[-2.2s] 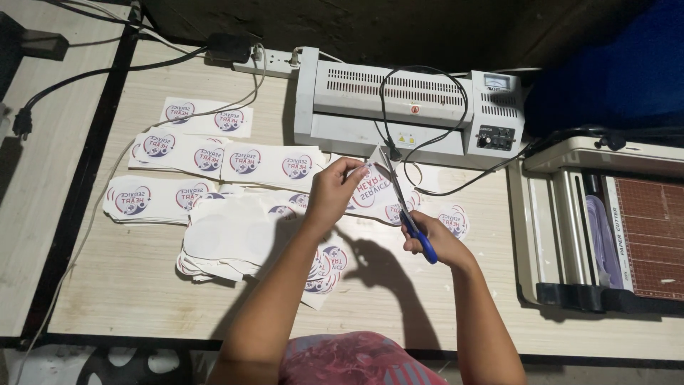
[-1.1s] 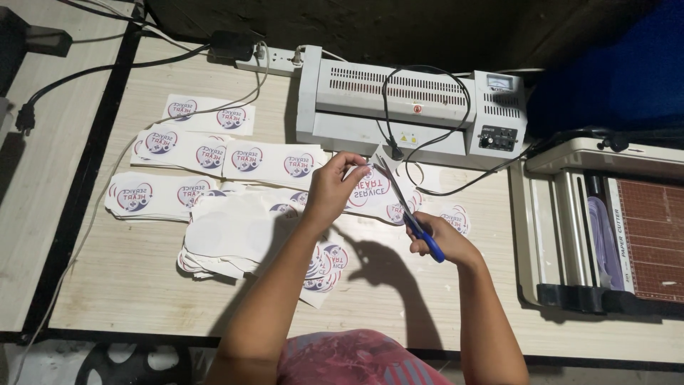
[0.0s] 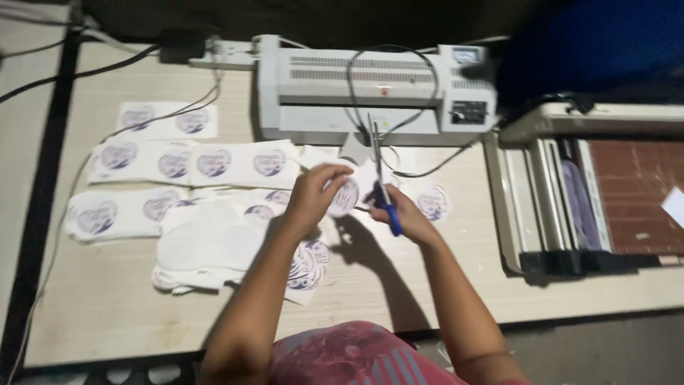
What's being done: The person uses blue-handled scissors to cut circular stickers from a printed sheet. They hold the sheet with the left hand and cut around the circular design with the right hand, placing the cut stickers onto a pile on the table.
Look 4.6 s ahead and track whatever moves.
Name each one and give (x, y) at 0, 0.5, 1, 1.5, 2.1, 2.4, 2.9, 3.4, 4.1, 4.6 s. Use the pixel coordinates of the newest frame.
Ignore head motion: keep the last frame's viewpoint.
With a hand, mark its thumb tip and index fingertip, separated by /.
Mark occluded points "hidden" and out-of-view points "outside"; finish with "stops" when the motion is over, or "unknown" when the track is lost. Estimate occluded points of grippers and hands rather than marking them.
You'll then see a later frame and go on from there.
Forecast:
blue-handled scissors: (383, 192) (414, 194) (473, 204) (479, 193) (421, 165) (384, 159) (377, 159) (383, 124) (389, 123) (369, 168)
round Heart Service sticker: (343, 197) (377, 204) (443, 195) (446, 196) (436, 199) stops
Heart Service sticker on white paper: hidden hidden hidden hidden hidden (357, 180) (348, 172) (348, 145) (343, 146) (329, 136)
left hand: (344, 179)/(348, 169) (376, 197)/(372, 184) (430, 200)/(432, 177) (439, 228)/(446, 207) (385, 190)/(380, 174) (362, 198)/(359, 174) (347, 174)/(337, 170) (317, 149)/(312, 146) (334, 144)/(338, 143) (326, 141)/(327, 133)
right hand: (368, 213)/(371, 200) (393, 205)/(399, 204) (450, 200)/(459, 201) (462, 200)/(469, 204) (409, 174)/(419, 172) (379, 172)/(386, 168) (364, 179)/(373, 162) (361, 142)/(369, 134) (362, 150)/(369, 143) (371, 199)/(352, 180)

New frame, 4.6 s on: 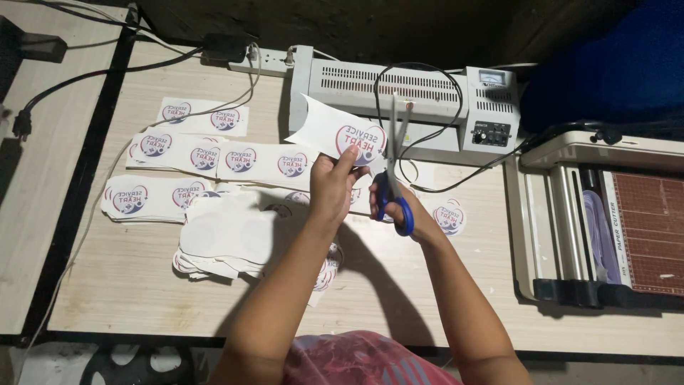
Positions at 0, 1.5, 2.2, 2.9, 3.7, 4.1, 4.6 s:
blue-handled scissors: (390, 176) (391, 183) (383, 190) (384, 188) (388, 187) (388, 189) (383, 189)
left hand: (353, 148)/(355, 141) (347, 146)/(346, 141) (351, 145)/(347, 139) (354, 146)/(353, 143) (349, 140)/(344, 128) (350, 141)/(346, 129) (359, 147)/(354, 134)
right hand: (389, 205)/(373, 187) (383, 210)/(389, 203) (392, 220)/(376, 213) (393, 220)/(374, 210) (386, 219)/(388, 210) (386, 224)/(385, 211) (390, 222)/(373, 214)

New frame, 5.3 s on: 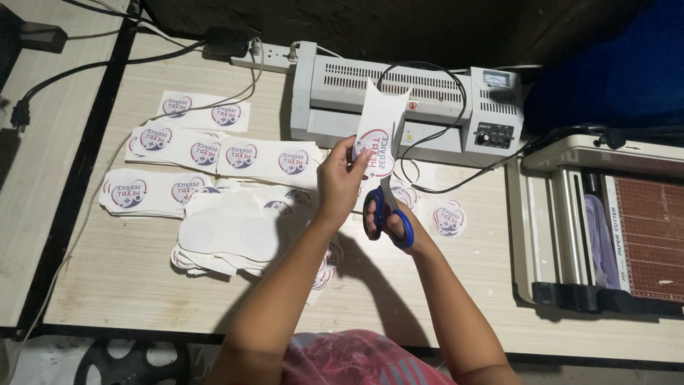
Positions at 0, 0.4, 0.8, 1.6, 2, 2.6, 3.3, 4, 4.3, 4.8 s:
Heart Service sticker on white paper: (374, 151) (372, 150) (377, 154) (366, 154) (365, 160) (361, 158) (365, 161) (370, 160) (369, 154) (370, 153)
left hand: (369, 151)/(365, 139) (364, 149)/(356, 132) (369, 153)/(365, 133) (358, 141)/(360, 125) (362, 147)/(369, 133) (333, 140)/(345, 133) (374, 166)/(375, 168) (376, 166)/(376, 167) (375, 164)/(374, 165) (369, 164)/(369, 164)
right hand: (397, 220)/(370, 212) (386, 220)/(378, 211) (392, 220)/(377, 207) (382, 221)/(388, 213) (393, 226)/(387, 216) (382, 226)/(383, 219) (386, 230)/(378, 219) (388, 227)/(380, 216) (384, 224)/(381, 215) (379, 221)/(382, 219)

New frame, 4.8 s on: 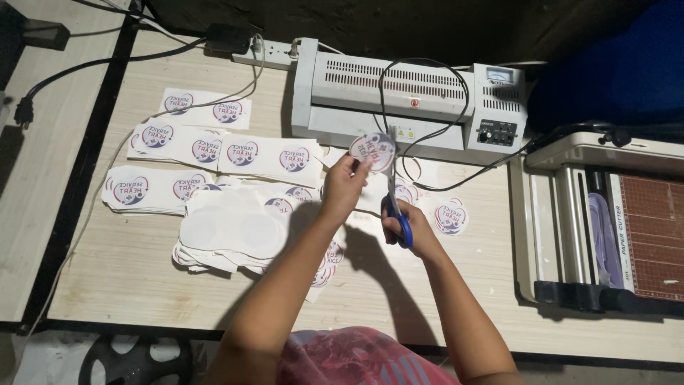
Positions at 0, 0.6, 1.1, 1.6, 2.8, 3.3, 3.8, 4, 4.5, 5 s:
blue-handled scissors: (391, 195) (430, 202) (493, 213) (486, 198) (438, 163) (455, 118) (472, 132) (448, 149) (383, 180) (384, 173)
Heart Service sticker on white paper: (373, 152) (419, 207) (480, 209) (455, 219) stops
printed Heart Service sticker piece: hidden (337, 196) (337, 196) (337, 196) (350, 158) (330, 141) (351, 136) (344, 112) (357, 119) (358, 116)
left hand: (372, 162)/(372, 162) (395, 205)/(400, 197) (441, 250)/(450, 233) (431, 233)/(437, 224) (381, 188)/(373, 181) (355, 149)/(351, 141) (366, 143)/(367, 138) (359, 115)/(360, 109) (373, 125)/(374, 120) (372, 120)/(374, 108)
right hand: (382, 219)/(385, 217) (410, 210)/(420, 206) (474, 217)/(483, 224) (468, 205)/(479, 207) (415, 171)/(425, 167) (422, 141)/(430, 133) (437, 144)/(444, 139) (427, 168)/(428, 155) (388, 221)/(368, 204) (383, 205)/(371, 196)

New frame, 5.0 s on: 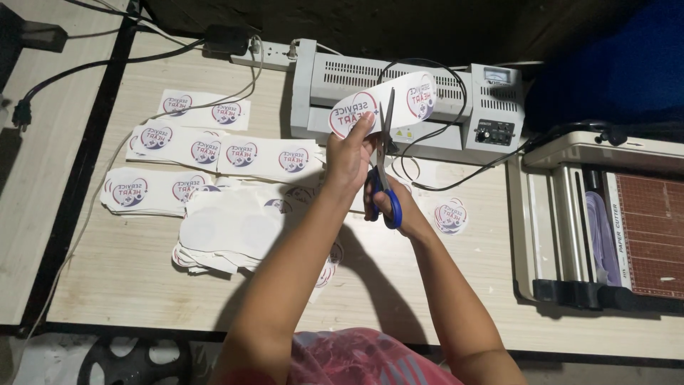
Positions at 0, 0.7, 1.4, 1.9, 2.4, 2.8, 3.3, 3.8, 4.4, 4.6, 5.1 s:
blue-handled scissors: (381, 169) (390, 155) (393, 163) (389, 172) (385, 172) (383, 172) (385, 176) (388, 174) (395, 169) (395, 169) (399, 175)
printed Heart Service sticker piece: (354, 117) (359, 109) (356, 124) (349, 126) (358, 132) (356, 130) (356, 129) (358, 122) (366, 125) stops
paper offcut with heart logo: hidden (434, 104) (417, 152) stops
left hand: (368, 118)/(369, 107) (373, 110)/(372, 104) (369, 128)/(372, 123) (362, 135)/(365, 135) (374, 142)/(377, 141) (373, 141)/(378, 139) (372, 140)/(376, 138) (367, 134)/(375, 136) (374, 139)/(379, 143) (375, 140)/(380, 144) (370, 140)/(375, 139)
right hand: (380, 199)/(368, 192) (381, 172)/(381, 175) (388, 178)/(388, 182) (392, 198)/(377, 194) (387, 210)/(370, 194) (384, 208)/(372, 194) (381, 204)/(374, 195) (374, 202)/(377, 195) (385, 200)/(382, 190) (386, 200)/(382, 189) (387, 201)/(390, 191)

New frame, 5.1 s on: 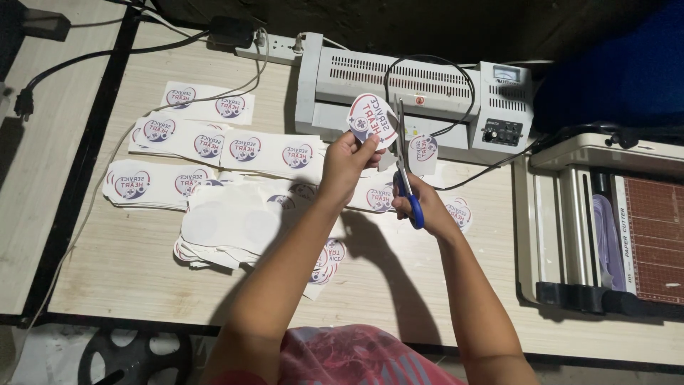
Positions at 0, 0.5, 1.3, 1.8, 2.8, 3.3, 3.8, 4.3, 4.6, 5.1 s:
blue-handled scissors: (404, 174) (404, 176) (400, 174) (403, 172) (401, 170) (404, 174) (433, 147) (418, 161) (404, 187) (397, 184)
printed Heart Service sticker piece: (372, 121) (376, 127) (379, 128) (380, 128) (386, 140) (380, 142) (393, 154) (381, 151) (375, 150) (368, 148)
left hand: (376, 138)/(380, 137) (371, 143)/(375, 143) (372, 142)/(377, 148) (371, 142)/(376, 146) (379, 151)/(383, 158) (371, 152)/(378, 154) (374, 151)/(372, 146) (375, 149)/(378, 147) (371, 146)/(373, 137) (368, 143)/(367, 131)
right hand: (391, 200)/(394, 190) (391, 201)/(397, 200) (405, 208)/(384, 193) (400, 206)/(393, 195) (410, 203)/(383, 197) (390, 200)/(393, 195) (403, 164)/(405, 161) (391, 178)/(391, 173) (410, 219)/(391, 205) (402, 221)/(387, 208)

